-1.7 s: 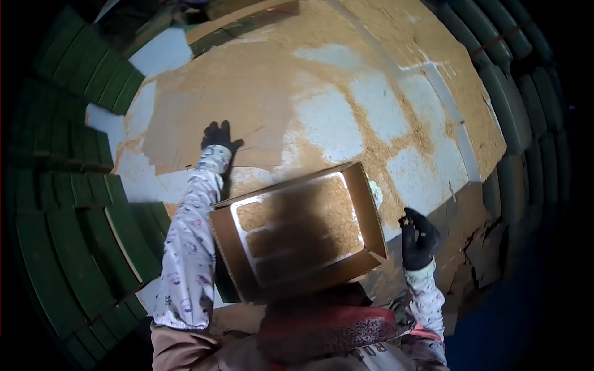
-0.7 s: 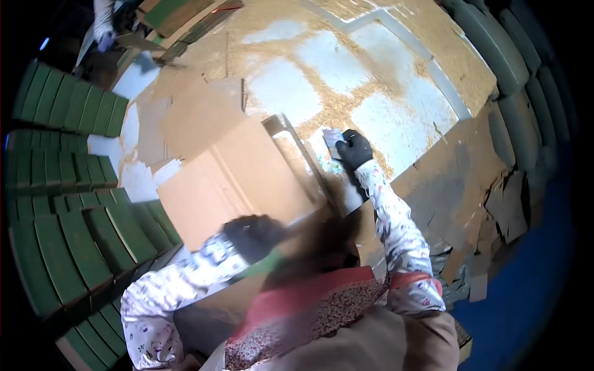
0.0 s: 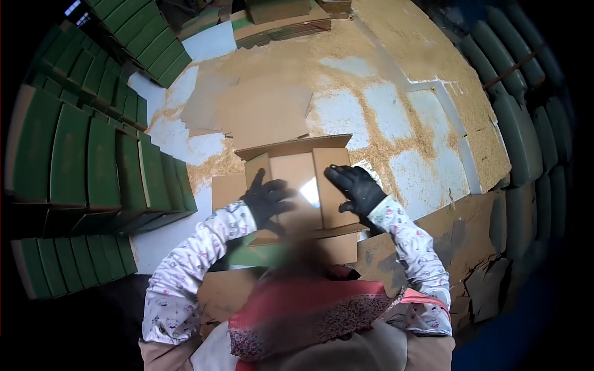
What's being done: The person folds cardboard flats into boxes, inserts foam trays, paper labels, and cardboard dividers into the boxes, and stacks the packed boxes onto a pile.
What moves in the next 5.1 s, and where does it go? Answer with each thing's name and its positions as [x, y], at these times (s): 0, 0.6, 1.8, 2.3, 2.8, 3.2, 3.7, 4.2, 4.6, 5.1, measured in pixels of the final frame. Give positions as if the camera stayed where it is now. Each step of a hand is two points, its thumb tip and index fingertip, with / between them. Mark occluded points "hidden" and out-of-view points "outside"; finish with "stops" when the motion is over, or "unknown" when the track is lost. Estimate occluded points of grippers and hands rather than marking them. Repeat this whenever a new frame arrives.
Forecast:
green and brown cardboard box: [299, 192] [241, 143] [27, 143] [27, 143] [27, 143] [27, 143] [27, 143] hidden hidden hidden
green and brown cardboard box: [288, 243] [288, 243] [288, 243] [320, 205] [316, 185] [353, 179] [335, 225] [290, 186] [324, 172] [318, 182]
white foam tray with husks: hidden hidden hidden hidden hidden hidden hidden hidden [427, 55] [405, 69]
left hand: [281, 232]/[291, 201] [120, 239]/[124, 214] [175, 239]/[171, 236] [263, 225]/[251, 212] [359, 205]/[358, 185] [344, 283]/[316, 257] [299, 207]/[271, 158] [238, 210]/[236, 188] [278, 197]/[279, 182] [282, 174]/[284, 168]
right hand: [344, 206]/[334, 168] [305, 180]/[297, 167] [298, 181]/[306, 168] [388, 183]/[391, 177] [369, 223]/[344, 192] [386, 122]/[378, 101] [321, 143]/[314, 134] [334, 205]/[331, 184] [361, 203]/[346, 187] [415, 79]/[410, 87]

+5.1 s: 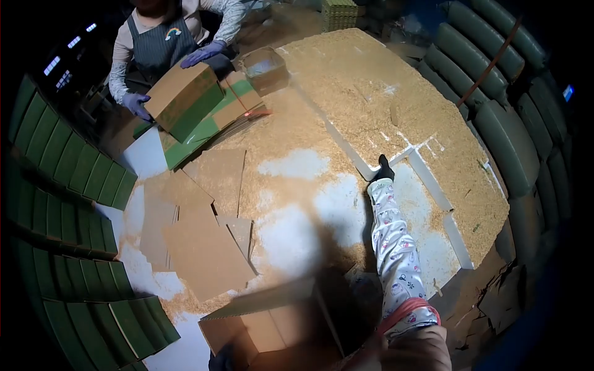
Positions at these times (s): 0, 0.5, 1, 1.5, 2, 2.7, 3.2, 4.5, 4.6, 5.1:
green and brown cardboard box: [274, 329] [279, 332] [283, 348] [281, 333] [286, 330] [286, 330] [287, 328] [285, 340] stops
white foam tray with husks: [367, 144] [350, 160] [247, 320] [280, 328] [288, 320] [288, 320] hidden hidden hidden hidden
brown cardboard divider: hidden hidden hidden hidden [185, 234] [188, 261] [281, 310] stops
colorful paper label: [365, 275] [365, 275] [365, 275] [365, 275] [365, 275] [365, 275] [365, 275] [366, 272] [365, 271] [291, 300]
left hand: [227, 354]/[229, 345] [229, 355]/[230, 346] [197, 325]/[210, 310] [220, 350]/[207, 325] [207, 262]/[186, 237] [182, 334]/[176, 336] outside/[290, 362] [266, 369]/[264, 362] [265, 368]/[264, 362] outside/[246, 366]
right hand: [380, 154]/[377, 162] [386, 178]/[368, 174] outside/[306, 314] [331, 336]/[332, 309] [387, 304]/[391, 293] [366, 295]/[372, 284] [374, 287]/[382, 274] [375, 278]/[377, 273] [375, 277]/[377, 272] [322, 335]/[320, 335]

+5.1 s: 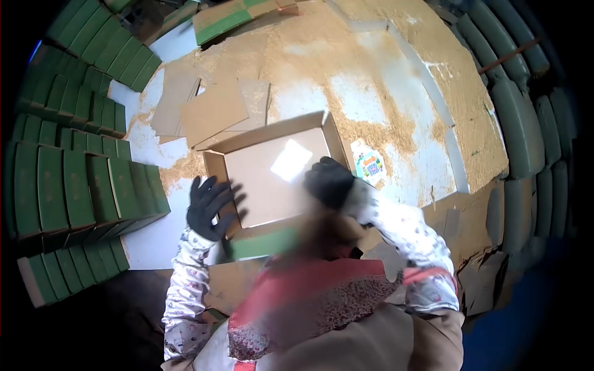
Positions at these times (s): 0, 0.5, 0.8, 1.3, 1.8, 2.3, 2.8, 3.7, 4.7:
green and brown cardboard box: [277, 176] [283, 178] [228, 160] hidden hidden hidden hidden hidden hidden
brown cardboard divider: [274, 181] [274, 181] [233, 145] hidden hidden hidden hidden hidden hidden
colorful paper label: [291, 160] [291, 160] [249, 141] hidden hidden hidden hidden hidden hidden
green and brown cardboard box: [274, 241] [274, 241] [274, 241] [274, 241] [274, 241] [276, 203] [263, 208] [233, 212] [258, 207]
left hand: [234, 212]/[231, 194] [255, 215]/[228, 192] [176, 219]/[187, 197] unknown
right hand: [317, 181]/[315, 182] [315, 163]/[338, 134] [288, 154]/[275, 139] unknown

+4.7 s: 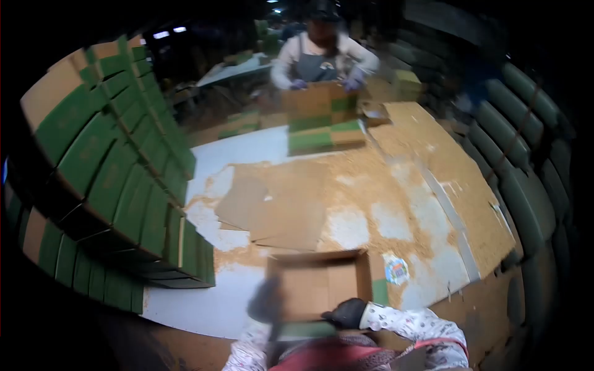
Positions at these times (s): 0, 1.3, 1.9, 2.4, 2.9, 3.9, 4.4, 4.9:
green and brown cardboard box: [318, 289] [309, 277] [322, 313] [325, 279] [325, 284] [325, 284] [325, 284] [324, 275]
white foam tray with husks: [483, 246] [464, 248] [313, 267] [314, 276] [328, 261] hidden hidden hidden
brown cardboard divider: hidden hidden hidden hidden [262, 197] [334, 268] [336, 276] [327, 275]
colorful paper label: [396, 269] [396, 269] [396, 269] [396, 269] [396, 269] [398, 269] [401, 264] [336, 266]
left hand: [288, 301]/[286, 287] [266, 275]/[273, 269] [273, 259]/[279, 251] [273, 258]/[267, 242] [274, 221]/[268, 198] [307, 303]/[316, 297] [305, 304]/[317, 286] [271, 299]/[287, 275]
right hand: [333, 319]/[323, 314] [468, 282]/[459, 278] [358, 292]/[368, 254] [353, 294]/[367, 265] [379, 254]/[383, 245] [394, 278]/[399, 274] [398, 270]/[401, 268] [373, 273]/[364, 259]

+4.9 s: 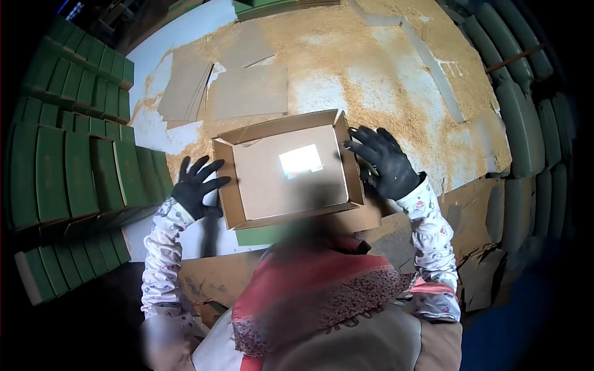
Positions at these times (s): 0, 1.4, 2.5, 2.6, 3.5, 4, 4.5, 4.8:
stack of green boxes: [84, 185] [84, 185] [58, 205] [57, 205] [78, 206] stops
pile of cardboard dividers: [184, 90] [184, 90] [184, 90] [184, 90] [187, 91] [260, 69] stops
green and brown cardboard box: [311, 227] [311, 227] [311, 227] [311, 227] [311, 227] [311, 227] [334, 173] [418, 161]

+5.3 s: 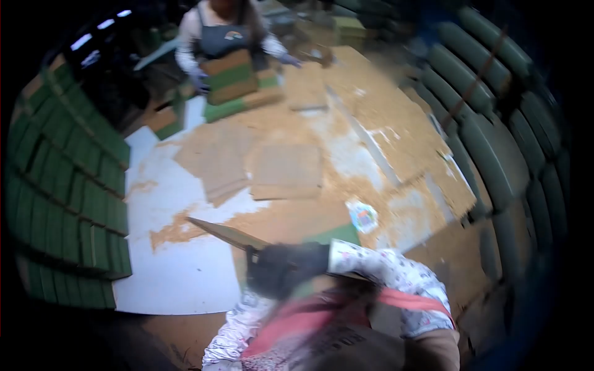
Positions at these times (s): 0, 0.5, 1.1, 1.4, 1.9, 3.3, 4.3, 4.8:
green and brown cardboard box: [260, 250] [274, 257] [243, 260] [281, 245] [319, 236] [277, 239] [290, 256] [286, 231]
white foam tray with husks: [450, 190] [450, 190] [450, 190] [450, 190] [450, 190] [443, 198] [289, 204] [297, 240]
left hand: [297, 275]/[288, 250] [271, 293]/[256, 264] [238, 236]/[221, 209] [277, 247]/[270, 220] [259, 258]/[261, 244] [232, 231]/[228, 216] [241, 219]/[244, 211] [243, 203]/[237, 190]
right hand: [285, 283]/[274, 259] [334, 192]/[323, 170] [277, 210]/[273, 194] [332, 207]/[341, 196] [311, 275]/[302, 272] [449, 215]/[453, 221] [335, 229]/[344, 190] [333, 257]/[344, 226]

